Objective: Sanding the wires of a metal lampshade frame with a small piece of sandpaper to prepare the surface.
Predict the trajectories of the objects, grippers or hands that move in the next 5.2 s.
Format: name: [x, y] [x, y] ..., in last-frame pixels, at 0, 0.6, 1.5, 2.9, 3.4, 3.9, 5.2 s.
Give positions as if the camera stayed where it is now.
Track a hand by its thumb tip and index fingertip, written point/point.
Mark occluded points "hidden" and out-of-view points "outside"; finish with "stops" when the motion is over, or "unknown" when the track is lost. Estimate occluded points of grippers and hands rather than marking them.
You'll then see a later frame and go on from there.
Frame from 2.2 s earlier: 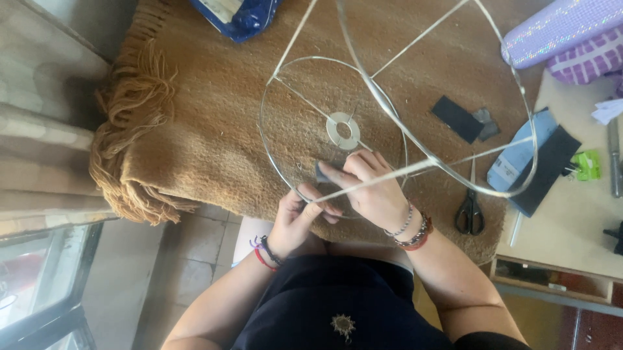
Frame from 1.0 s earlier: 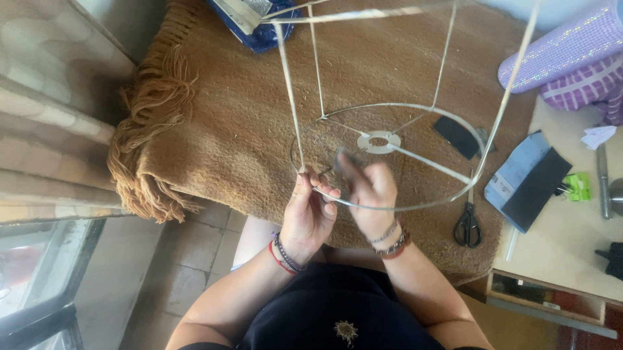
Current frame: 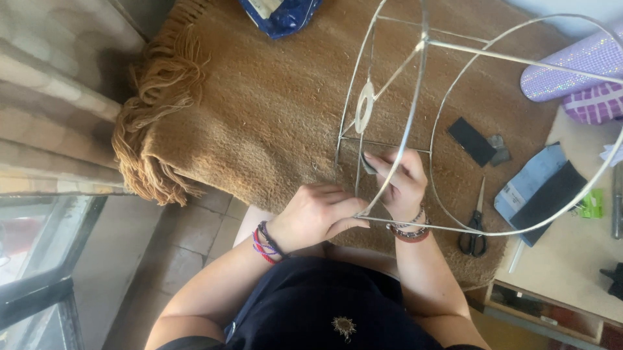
metal wire lampshade frame: [458, 122] [447, 122] [441, 101] [430, 88] [403, 65] [411, 91] [418, 85]
small blue-backed sandpaper piece: [368, 163] [342, 175] [333, 161] [336, 134] [407, 167] [395, 172] [369, 144]
left hand: [372, 224]/[369, 211] [341, 198]/[333, 216] [326, 180]/[314, 207] [318, 162]/[314, 196] [307, 148]/[322, 190] [308, 171]/[337, 188] [351, 191]/[337, 151]
right hand: [374, 159]/[369, 156] [354, 150]/[350, 150] [333, 162]/[324, 162] [340, 144]/[327, 139] [409, 172]/[405, 161] [402, 180]/[397, 180] [384, 150]/[364, 142]

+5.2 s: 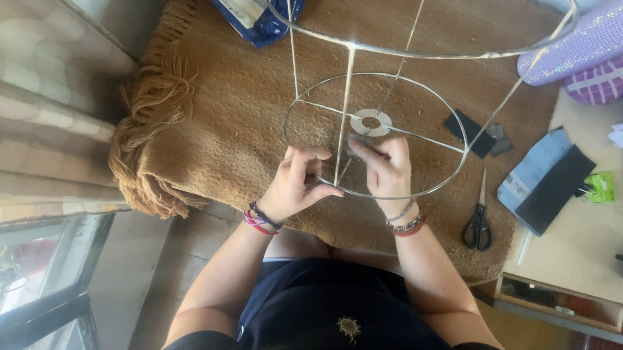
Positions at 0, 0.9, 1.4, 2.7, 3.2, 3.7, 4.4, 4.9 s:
metal wire lampshade frame: [399, 83] [397, 67] [421, 87] [415, 126] [423, 140] [416, 128] [419, 123] [420, 121]
small blue-backed sandpaper piece: [356, 146] [359, 190] [474, 196] [473, 199] [425, 247] [413, 158] [414, 153] [425, 174]
left hand: [341, 195]/[324, 156] [349, 180]/[350, 158] [294, 132]/[327, 125] [398, 131]/[367, 151] [373, 173]/[337, 182] [410, 241]/[388, 225] [411, 238]/[380, 226] [411, 236]/[380, 225]
right hand: [372, 150]/[352, 144] [371, 187]/[356, 186] [481, 197]/[476, 190] [480, 196]/[474, 191] [420, 250]/[411, 250] [417, 163]/[413, 158] [421, 161]/[418, 157] [439, 165]/[429, 172]

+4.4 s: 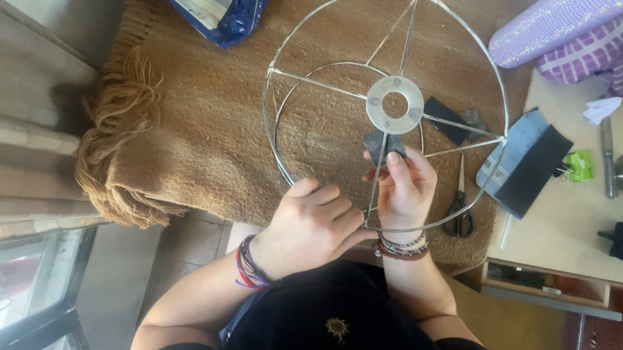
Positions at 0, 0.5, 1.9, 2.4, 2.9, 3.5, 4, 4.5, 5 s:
metal wire lampshade frame: [380, 117] [381, 115] [380, 115] [381, 114] [385, 113] [385, 114] [381, 118] [343, 136] [331, 129]
small blue-backed sandpaper piece: [384, 147] [396, 167] [414, 147] [412, 146] [425, 144] [408, 141] [417, 142] [338, 179] [286, 163]
left hand: [379, 233]/[349, 224] [379, 232]/[349, 222] [370, 235]/[330, 219] [370, 233]/[325, 219] [371, 232]/[334, 218] [374, 234]/[337, 217] [358, 255]/[320, 226] [277, 303]/[253, 260] [321, 293]/[283, 276]
right hand: [390, 155]/[387, 150] [408, 157]/[400, 165] [414, 146]/[416, 146] [409, 144]/[410, 145] [432, 143]/[427, 141] [415, 135]/[398, 141] [418, 137]/[414, 139] [337, 171]/[334, 177] [290, 166]/[281, 167]

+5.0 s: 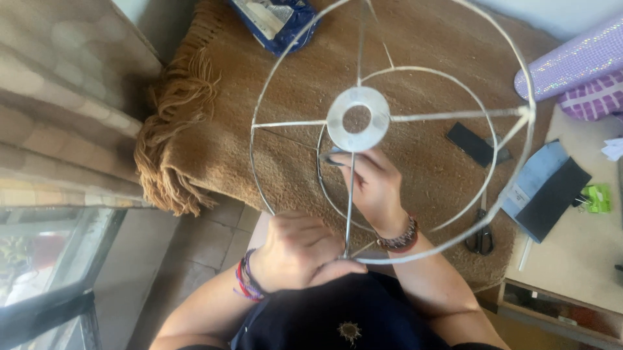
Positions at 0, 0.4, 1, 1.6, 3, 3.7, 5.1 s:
metal wire lampshade frame: [389, 126] [389, 134] [395, 126] [365, 97] [385, 114] [384, 120] [374, 111]
small blue-backed sandpaper piece: [336, 157] [352, 166] [382, 162] [437, 179] hidden hidden [472, 186]
left hand: [367, 271]/[330, 255] [362, 273]/[325, 257] [378, 257]/[342, 245] [413, 219]/[382, 199] [510, 176]/[461, 171] [460, 180]/[466, 187] [468, 180]/[406, 179]
right hand: [339, 160]/[331, 160] [354, 171]/[352, 177] [385, 166]/[379, 174] [441, 185]/[437, 183] [454, 180]/[451, 183] [474, 187]/[468, 201] [477, 194]/[475, 186]

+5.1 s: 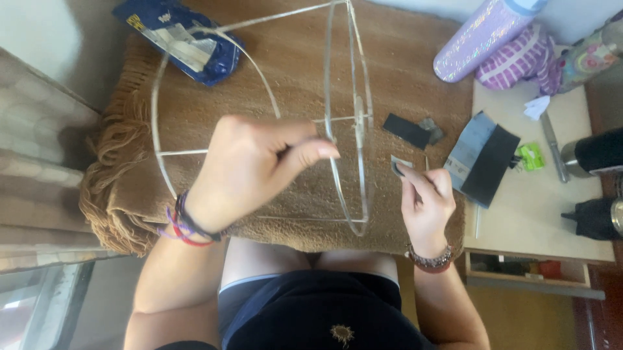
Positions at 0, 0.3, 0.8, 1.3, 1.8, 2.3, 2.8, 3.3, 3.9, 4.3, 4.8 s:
metal wire lampshade frame: [268, 117] [353, 104] [328, 99] [323, 98] [323, 95] [296, 112] [292, 111] [291, 112] [298, 111] [295, 110] [303, 113]
small blue-backed sandpaper piece: [400, 166] [449, 171] [363, 157] [356, 173] [347, 147] [328, 128] [279, 179] [274, 177] [275, 172] [276, 173] [287, 183]
left hand: [335, 158]/[299, 170] [268, 96]/[278, 121] [242, 119]/[223, 86] [317, 183]/[296, 177] [315, 181]/[293, 176] [251, 194]/[237, 169] [265, 206]/[234, 177] [260, 202]/[236, 177] [273, 195]/[245, 175] [267, 194]/[241, 174] [279, 198]/[253, 173]
right hand: [408, 173]/[402, 166] [448, 168]/[447, 165] [375, 160]/[368, 155] [380, 179]/[347, 174] [365, 154]/[331, 146] [348, 116]/[319, 125] [292, 190]/[268, 179] [286, 182]/[268, 179] [287, 189]/[266, 179] [288, 193]/[264, 180] [307, 196]/[279, 185]

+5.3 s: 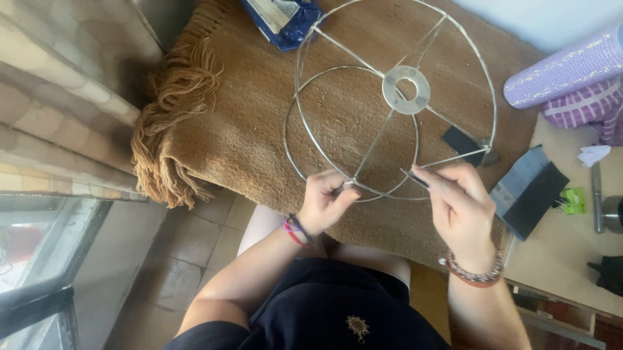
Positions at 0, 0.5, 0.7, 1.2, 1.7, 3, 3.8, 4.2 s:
metal wire lampshade frame: [389, 102] [420, 106] [417, 129] [411, 130] [418, 119] [451, 99] [428, 114] [397, 80]
small blue-backed sandpaper piece: [416, 178] [421, 194] [422, 199] [409, 195] [418, 179] [470, 180] [503, 148] [525, 153]
left hand: [359, 195]/[351, 198] [413, 188]/[384, 185] [398, 234]/[378, 206] [390, 231]/[363, 214] [400, 223]/[368, 205] [379, 128]/[398, 147] [446, 189]/[475, 164] [408, 176]/[385, 181]
right hand: [431, 177]/[414, 170] [386, 180]/[378, 179] [424, 199]/[422, 196] [409, 201]/[407, 197] [416, 184]/[419, 188] [476, 182]/[473, 177] [509, 148]/[513, 143] [524, 147]/[518, 145]

